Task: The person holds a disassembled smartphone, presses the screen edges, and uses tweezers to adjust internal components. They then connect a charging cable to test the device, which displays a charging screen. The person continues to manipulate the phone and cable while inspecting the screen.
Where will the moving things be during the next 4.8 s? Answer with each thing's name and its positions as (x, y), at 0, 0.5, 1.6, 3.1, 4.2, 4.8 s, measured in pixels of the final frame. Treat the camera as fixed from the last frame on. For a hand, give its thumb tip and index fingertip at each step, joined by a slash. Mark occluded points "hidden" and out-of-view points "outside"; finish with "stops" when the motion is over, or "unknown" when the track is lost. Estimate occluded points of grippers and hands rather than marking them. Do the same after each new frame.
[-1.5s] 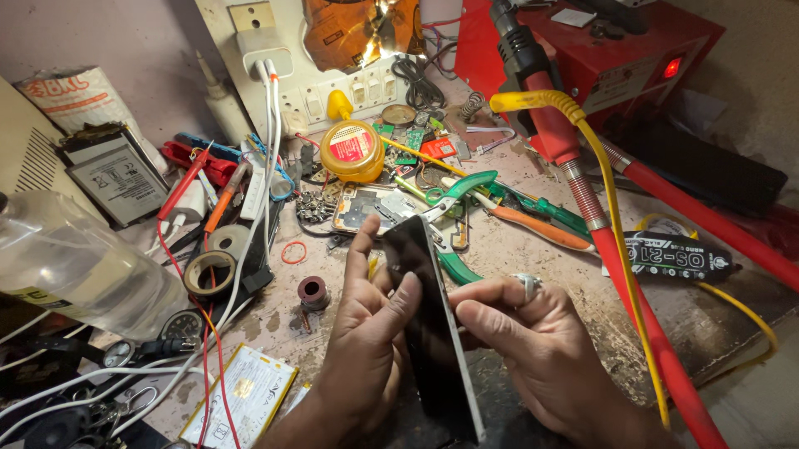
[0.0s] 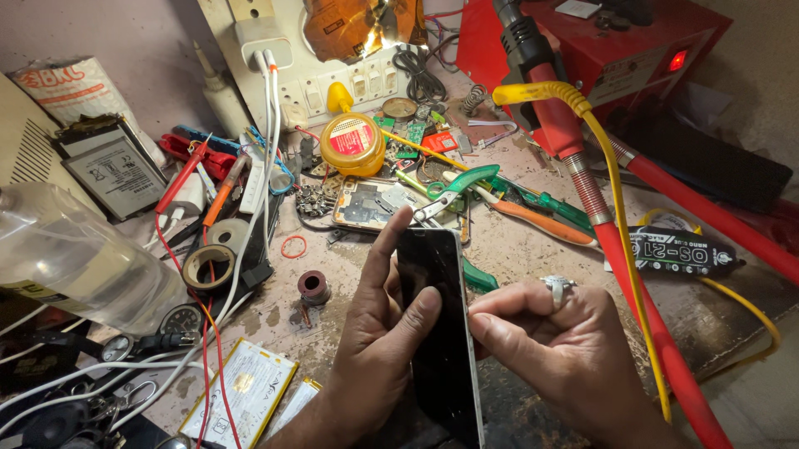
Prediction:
right hand: (483, 327)/(472, 321) (488, 329)/(475, 322) (486, 333)/(477, 334) (485, 311)/(476, 316) (492, 314)/(480, 320) (491, 312)/(482, 321)

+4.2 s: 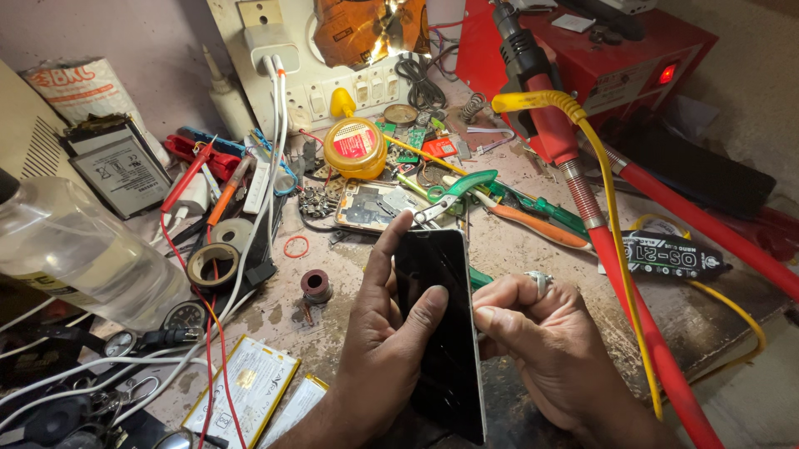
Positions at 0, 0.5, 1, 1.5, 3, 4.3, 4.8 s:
disassembled smartphone: (441, 333) (443, 333) (443, 335) (443, 334) (459, 282) (462, 368) (461, 376)
left hand: (444, 295)/(406, 214) (445, 295)/(408, 214) (445, 297)/(408, 215) (447, 296)/(410, 215) (425, 284)/(411, 237) (404, 371)/(403, 356) (399, 371)/(400, 351)
right hand: (490, 314)/(477, 320) (489, 313)/(479, 321) (492, 314)/(480, 321) (491, 314)/(481, 321) (500, 310)/(499, 277) (431, 260)/(427, 245) (411, 256)/(407, 250)

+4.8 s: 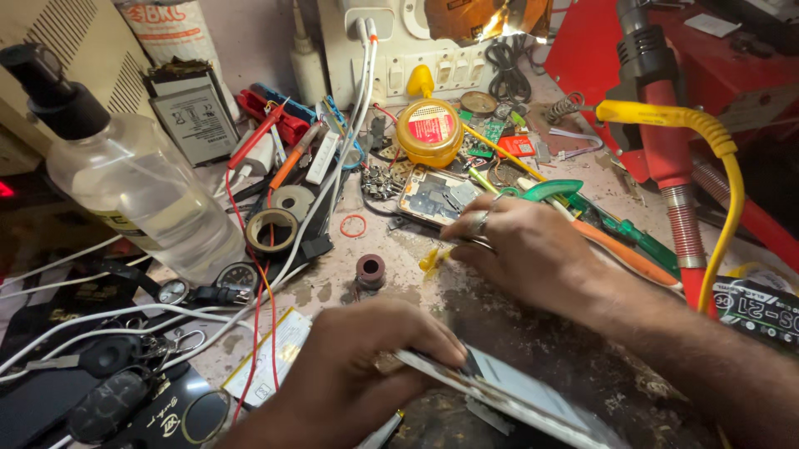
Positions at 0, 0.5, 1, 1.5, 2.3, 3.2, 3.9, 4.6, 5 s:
disassembled smartphone: (506, 397) (517, 378) (545, 409) (533, 373) (517, 342) (517, 343) (522, 356) (505, 344) (507, 340)
black tweezers: (422, 224) (422, 224) (422, 224) (422, 224) (454, 236) (610, 249) (616, 208) (578, 275) (577, 274)
left hand: (437, 375)/(443, 355) (459, 373)/(464, 351) (471, 402)/(484, 393) (456, 367)/(473, 347) (466, 357)/(458, 336) (467, 356)/(463, 337) (467, 366)/(466, 344) (473, 362)/(468, 338) (477, 355)/(473, 332)
right hand: (461, 255)/(458, 247) (597, 195)/(600, 179) (501, 236)/(487, 211) (475, 239)/(490, 230) (517, 262)/(543, 253) (671, 147)/(661, 150) (598, 236)/(592, 211) (556, 335)/(583, 271) (562, 324)/(578, 266)

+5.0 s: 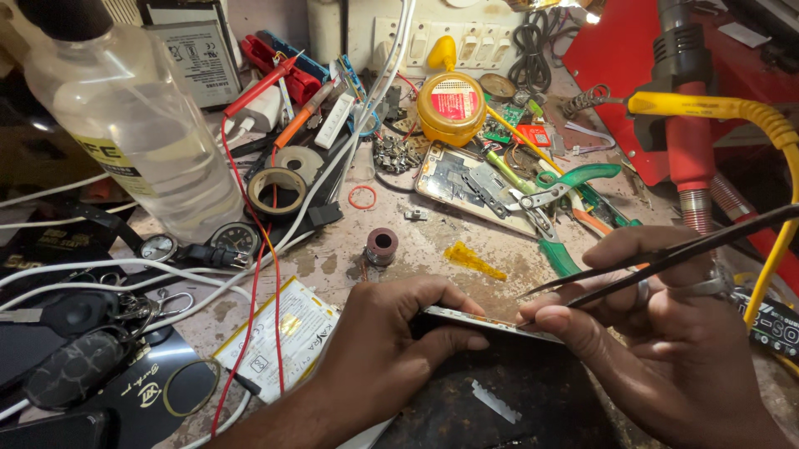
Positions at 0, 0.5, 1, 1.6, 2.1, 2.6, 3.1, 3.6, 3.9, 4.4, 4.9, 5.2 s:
black tweezers: (662, 259) (648, 236) (643, 232) (605, 204) (604, 208) (606, 210) (608, 208) stops
left hand: (477, 343)/(474, 319) (480, 336)/(476, 315) (481, 333)/(477, 311) (477, 324)/(475, 299) (473, 331)/(471, 309) (473, 330)/(467, 313) (474, 329)/(470, 311) (477, 327)/(471, 306) stops
right hand: (565, 318)/(588, 261) (556, 302)/(584, 245) (553, 299)/(578, 240) (533, 284)/(554, 232) (535, 300)/(551, 249) (529, 295)/(553, 242) (534, 295)/(555, 240) (535, 292)/(559, 236) stops

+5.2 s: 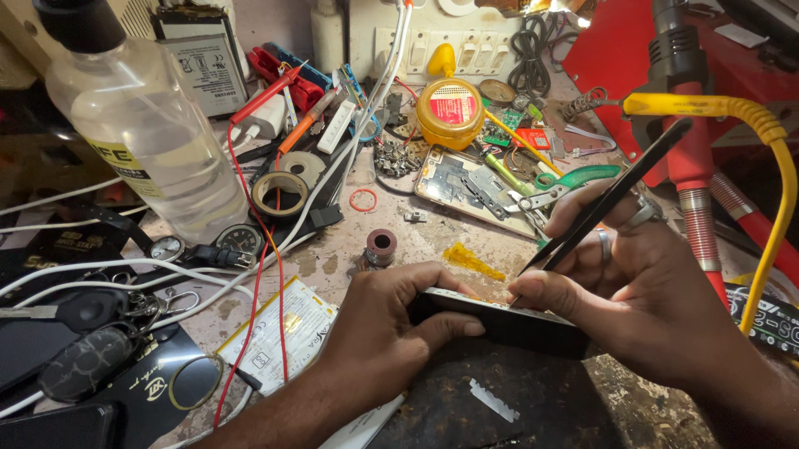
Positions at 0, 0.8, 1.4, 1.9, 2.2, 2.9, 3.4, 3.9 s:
disassembled smartphone: (502, 322) (502, 322) (503, 323) (513, 325) (511, 335) (503, 340) (503, 346) (501, 346)
black tweezers: (605, 203) (607, 204) (608, 203) (642, 205) (621, 303) (645, 311) (646, 318) (646, 322)
left hand: (478, 328)/(475, 307) (477, 328)/(471, 307) (478, 329)/(473, 307) (474, 334)/(469, 311) (466, 338)/(465, 319) (468, 345)/(470, 323) stops
right hand: (533, 289)/(555, 235) (535, 292)/(556, 235) (533, 289)/(555, 233) (566, 278)/(586, 218) (571, 329)/(594, 293) (569, 342)/(595, 304) (570, 352)/(599, 315) (572, 350)/(601, 316)

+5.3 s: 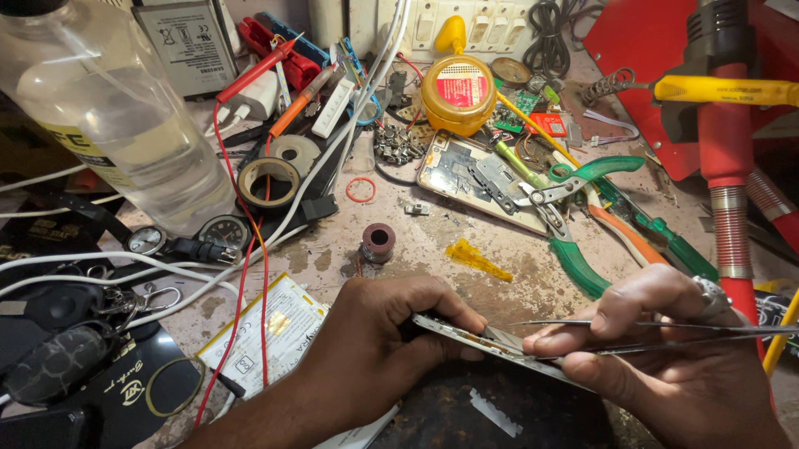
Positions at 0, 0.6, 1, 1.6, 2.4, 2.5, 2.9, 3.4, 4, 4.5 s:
disassembled smartphone: (503, 352) (504, 351) (504, 350) (506, 348) (505, 344) (505, 346) (508, 350) (530, 330) (530, 322) (524, 319)
black tweezers: (659, 337) (661, 353) (665, 352) (665, 348) (669, 348) (669, 350) (672, 357) (644, 333) (649, 347) (630, 334)
left hand: (467, 356)/(472, 332) (469, 352)/(474, 331) (468, 350)/(471, 328) (470, 351)/(473, 327) (471, 347)/(474, 326) (470, 347)/(475, 326) (460, 347)/(472, 321) (447, 357)/(447, 350) (450, 351)/(450, 351) (455, 347)/(460, 339)
right hand: (579, 362)/(611, 330) (581, 362)/(617, 343) (580, 359)/(612, 344) (579, 361)/(613, 342) (578, 360)/(609, 343) (577, 361)/(610, 345) (586, 370)/(617, 343) (596, 378)/(581, 311) (616, 401)/(583, 348) (581, 391)/(568, 342)

